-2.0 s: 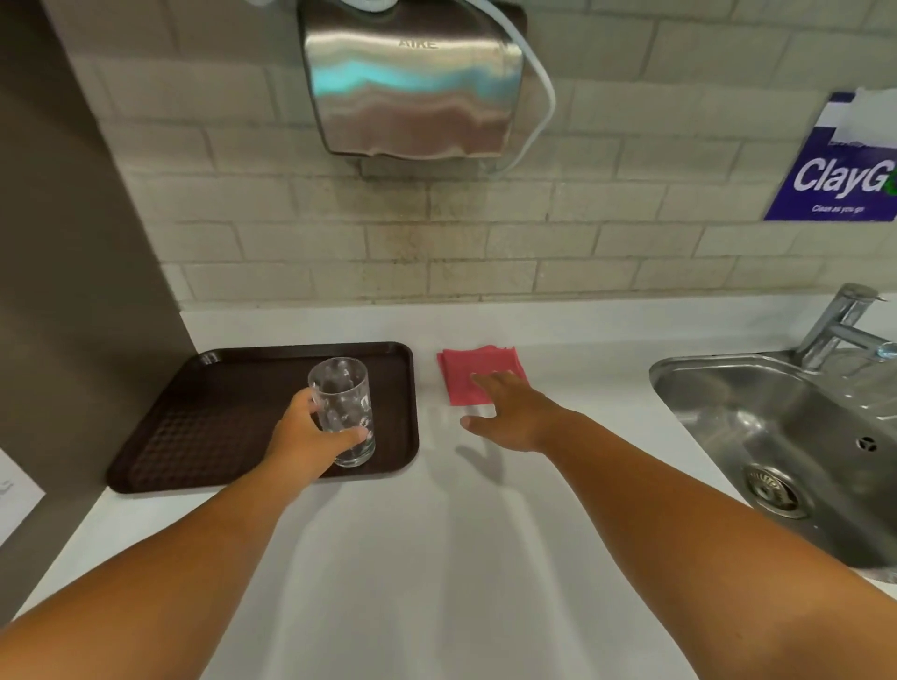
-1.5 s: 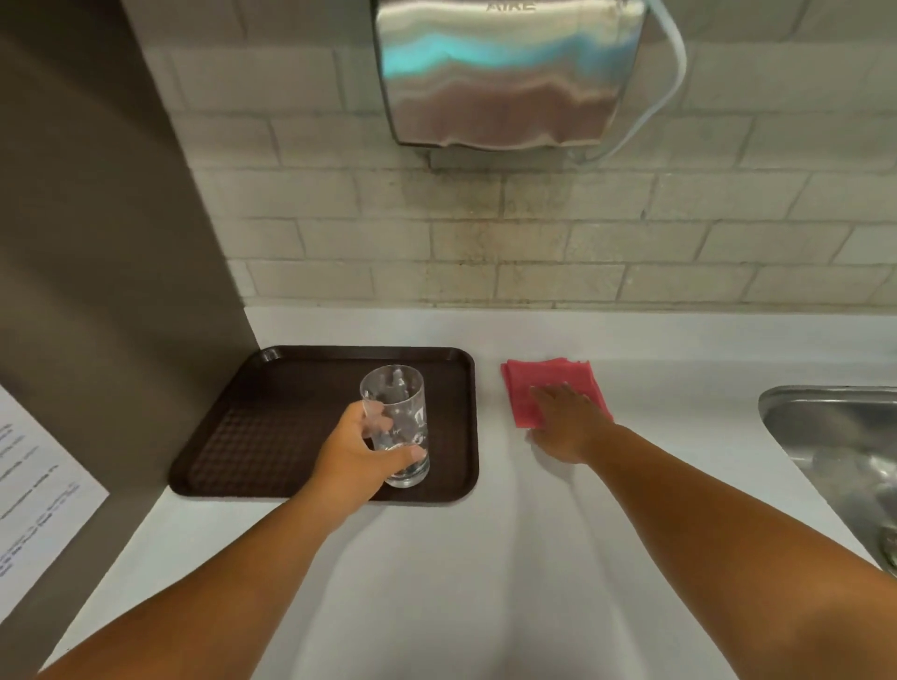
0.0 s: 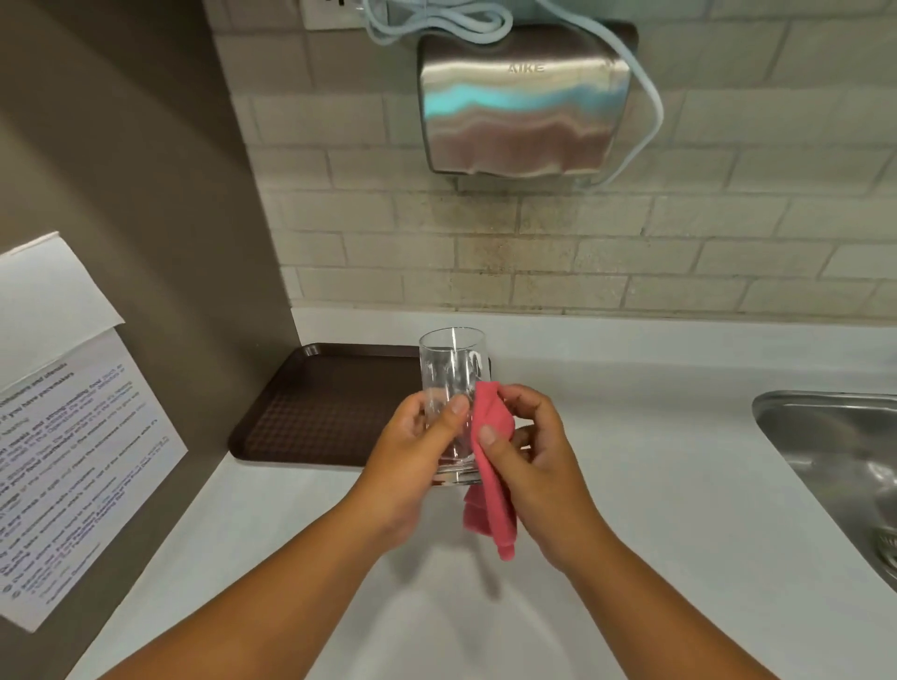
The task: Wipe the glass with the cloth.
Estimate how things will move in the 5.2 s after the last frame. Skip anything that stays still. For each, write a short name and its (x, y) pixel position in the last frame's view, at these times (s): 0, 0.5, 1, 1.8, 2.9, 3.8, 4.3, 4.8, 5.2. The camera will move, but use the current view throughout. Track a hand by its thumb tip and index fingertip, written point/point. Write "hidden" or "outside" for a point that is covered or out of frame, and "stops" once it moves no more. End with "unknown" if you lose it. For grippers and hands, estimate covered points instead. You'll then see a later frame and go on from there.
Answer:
clear drinking glass: (455, 405) (449, 399) (446, 389) (435, 385) (446, 397) (439, 391) (434, 389) (424, 375) (446, 386)
pink cloth: (492, 465) (475, 467) (473, 398) (465, 399) (471, 385) (465, 382) (455, 399) (453, 423) (477, 376)
left hand: (466, 401)/(466, 398) (446, 386)/(462, 368) (446, 376)/(452, 354) (438, 375)/(447, 355) (450, 379)/(452, 362) (434, 371)/(447, 359) (429, 366)/(448, 363) (414, 365)/(445, 360) (429, 374)/(464, 371)
right hand: (476, 427)/(495, 380) (460, 389)/(496, 329) (474, 311)/(485, 273) (468, 310)/(473, 274) (478, 301)/(494, 262) (471, 297)/(476, 262) (450, 313)/(469, 268) (452, 336)/(467, 291) (476, 284)/(484, 251)

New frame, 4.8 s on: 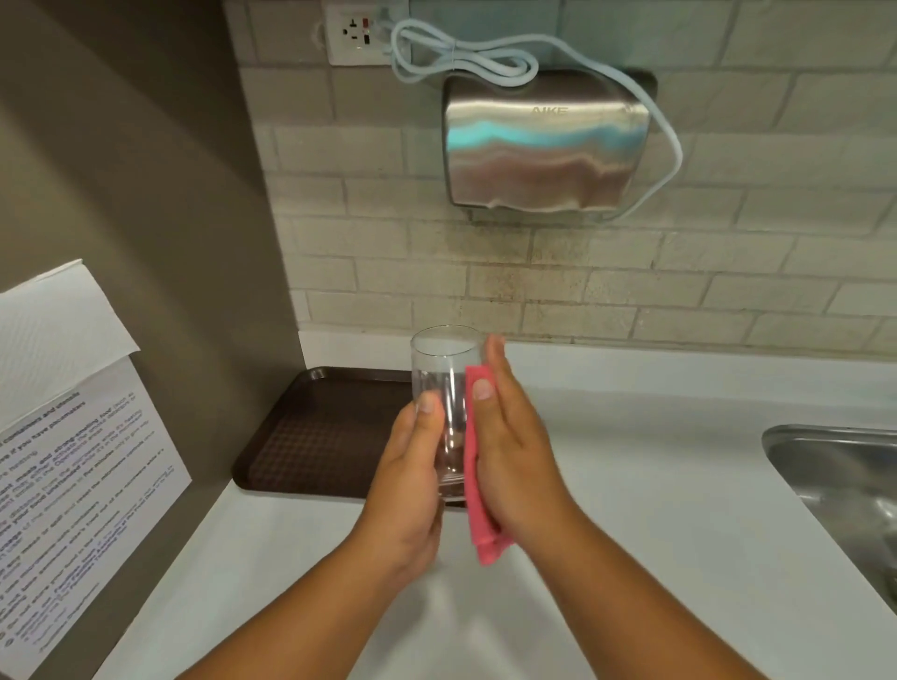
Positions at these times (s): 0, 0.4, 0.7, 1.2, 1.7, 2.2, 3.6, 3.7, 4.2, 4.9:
clear drinking glass: (448, 412) (472, 424) (457, 407) (464, 411) (470, 402) (485, 416) (487, 407) (475, 386) (496, 417) (495, 404)
pink cloth: (478, 463) (500, 413) (485, 444) (482, 449) (491, 455) (512, 410) (516, 402) (510, 431) (517, 391) (525, 384)
left hand: (440, 403)/(467, 395) (458, 414)/(487, 407) (439, 395)/(479, 398) (459, 402)/(480, 401) (455, 390)/(487, 391) (454, 398)/(509, 407) (467, 401)/(487, 396) (452, 378)/(479, 384) (490, 417)/(505, 415) (477, 396)/(506, 411)
right hand: (480, 374)/(493, 327) (505, 322)/(509, 287) (482, 353)/(494, 306) (470, 358)/(490, 299) (484, 369)/(504, 312) (522, 309)/(500, 306) (530, 312)/(522, 270) (514, 339)/(514, 290) (522, 294)/(527, 255) (533, 291)/(534, 251)

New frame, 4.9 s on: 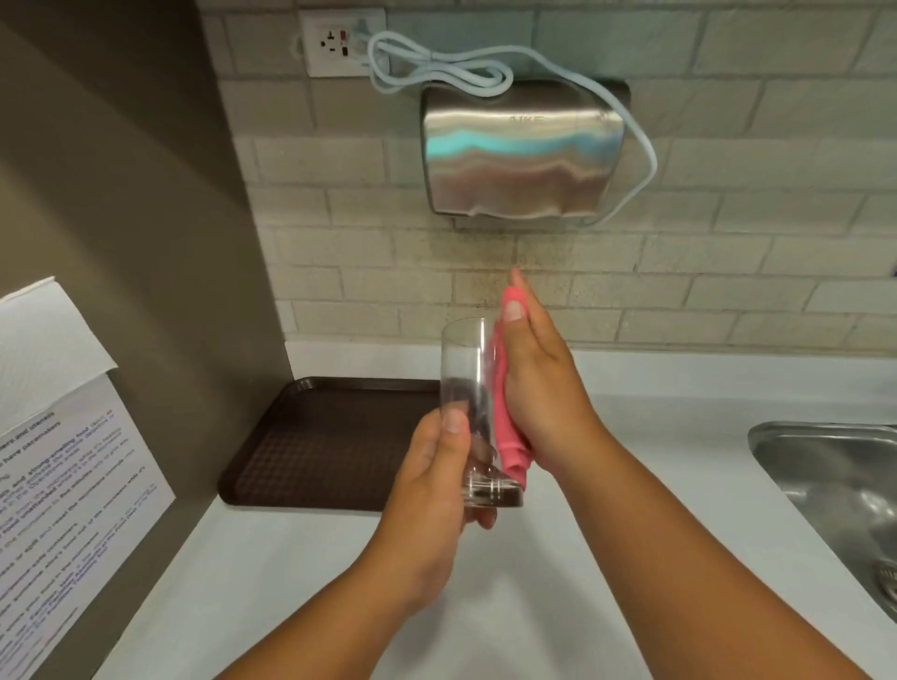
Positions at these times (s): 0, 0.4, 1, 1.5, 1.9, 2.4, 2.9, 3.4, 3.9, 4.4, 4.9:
clear drinking glass: (478, 412) (459, 389) (454, 401) (475, 414) (470, 406) (470, 404) (477, 415) (467, 400) (471, 404) (472, 403) (462, 395)
pink cloth: (507, 391) (476, 449) (478, 441) (497, 415) (491, 413) (498, 404) (496, 422) (492, 451) (501, 451) (500, 442) (491, 464)
left hand: (459, 405)/(489, 419) (436, 387)/(480, 392) (417, 388)/(481, 403) (438, 407)/(499, 420) (448, 392)/(431, 358) (418, 402)/(479, 384) (461, 420)/(461, 374) (433, 400)/(470, 379) (452, 386)/(434, 356) (475, 404)/(435, 358) (440, 393)/(429, 355)
right hand: (511, 299)/(513, 259) (468, 357)/(485, 302) (477, 356)/(489, 311) (496, 313)/(481, 335) (501, 320)/(483, 326) (517, 313)/(485, 297) (489, 307)/(491, 263) (458, 360)/(511, 293) (467, 333)/(488, 300) (517, 316)/(505, 295) (455, 389)/(458, 311)

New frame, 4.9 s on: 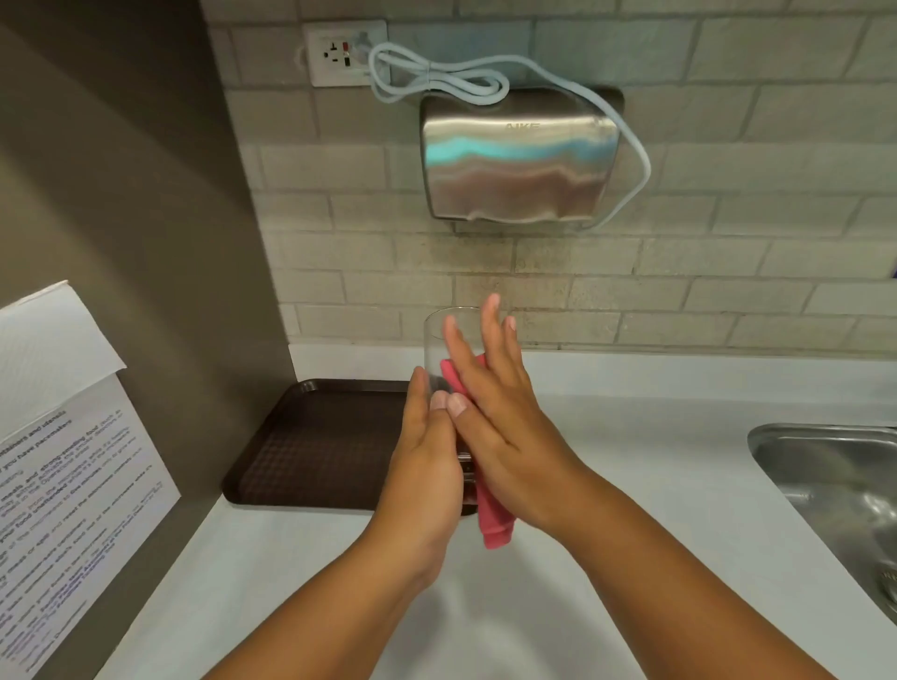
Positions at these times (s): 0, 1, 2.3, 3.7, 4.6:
clear drinking glass: (458, 394) (460, 402) (458, 416) (470, 407) (441, 387)
pink cloth: (485, 460) (476, 437) (473, 452) (489, 420) (465, 440)
left hand: (436, 392)/(426, 355) (432, 402)/(449, 376) (427, 385)/(480, 392) (405, 368)/(471, 374) (388, 367)/(435, 365)
right hand: (450, 387)/(454, 312) (467, 337)/(463, 292) (468, 360)/(467, 303) (481, 301)/(490, 340) (470, 356)/(481, 306)

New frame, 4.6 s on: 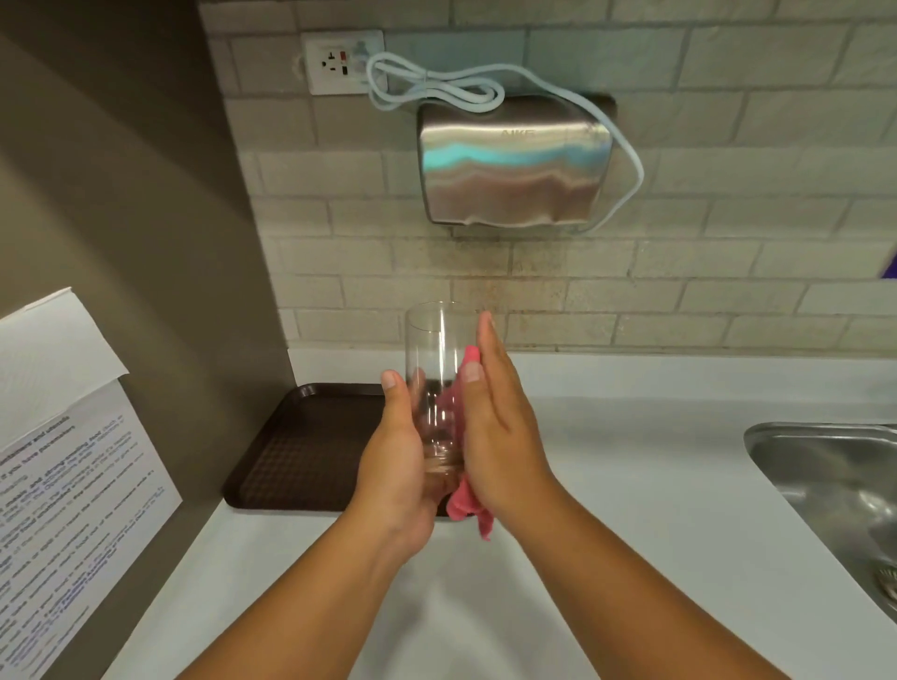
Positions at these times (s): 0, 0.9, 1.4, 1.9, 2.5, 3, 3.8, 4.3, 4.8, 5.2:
clear drinking glass: (442, 388) (468, 400) (445, 389) (442, 382) (470, 402) (436, 383) (473, 402) (459, 397) (474, 403) (469, 393)
pink cloth: (465, 440) (489, 410) (462, 409) (473, 429) (499, 407) (469, 431) (504, 409) (473, 429) (496, 404) (481, 458)
left hand: (389, 370)/(435, 367) (410, 367)/(470, 369) (403, 371)/(466, 375) (392, 365)/(452, 368) (424, 378)/(505, 404) (392, 363)/(449, 360) (422, 368)/(494, 396) (406, 379)/(441, 382) (417, 387)/(465, 384) (438, 379)/(378, 337)
right hand: (469, 358)/(480, 309) (509, 285)/(484, 324) (443, 312)/(446, 255) (465, 354)/(481, 295) (490, 277)/(474, 330) (470, 335)/(464, 290) (520, 325)/(485, 342) (490, 343)/(498, 302) (542, 310)/(489, 310) (521, 360)/(488, 345)

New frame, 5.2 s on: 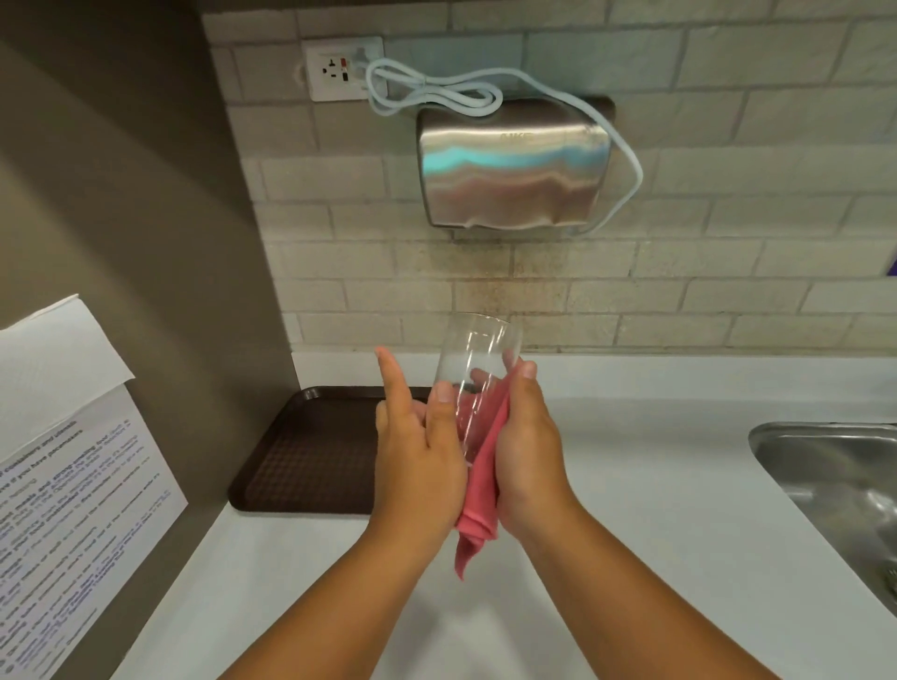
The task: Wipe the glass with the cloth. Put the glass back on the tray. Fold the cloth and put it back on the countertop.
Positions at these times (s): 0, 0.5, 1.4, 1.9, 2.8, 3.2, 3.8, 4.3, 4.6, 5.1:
clear drinking glass: (469, 395) (498, 411) (486, 409) (497, 399) (428, 390) (436, 444) (448, 447) stops
pink cloth: (482, 460) (509, 426) (503, 421) (521, 430) (572, 493) (612, 512) (624, 492) (614, 428) (602, 367) (598, 295)
left hand: (439, 381)/(379, 341) (450, 394)/(440, 377) (506, 488)/(436, 383) (509, 445)/(409, 388) (454, 429)/(425, 387) (456, 488)/(426, 442) (478, 463)/(449, 423) (580, 412)/(574, 419) (563, 309)/(564, 325) (548, 212)/(553, 213)
right hand: (521, 362)/(488, 348) (519, 330)/(505, 321) (568, 303)/(541, 312) (562, 333)/(501, 364) (580, 383)/(553, 403) (623, 406)/(593, 430) (632, 419)/(633, 426) (640, 364)/(643, 355) (650, 301)/(673, 301) (698, 201)/(691, 213)

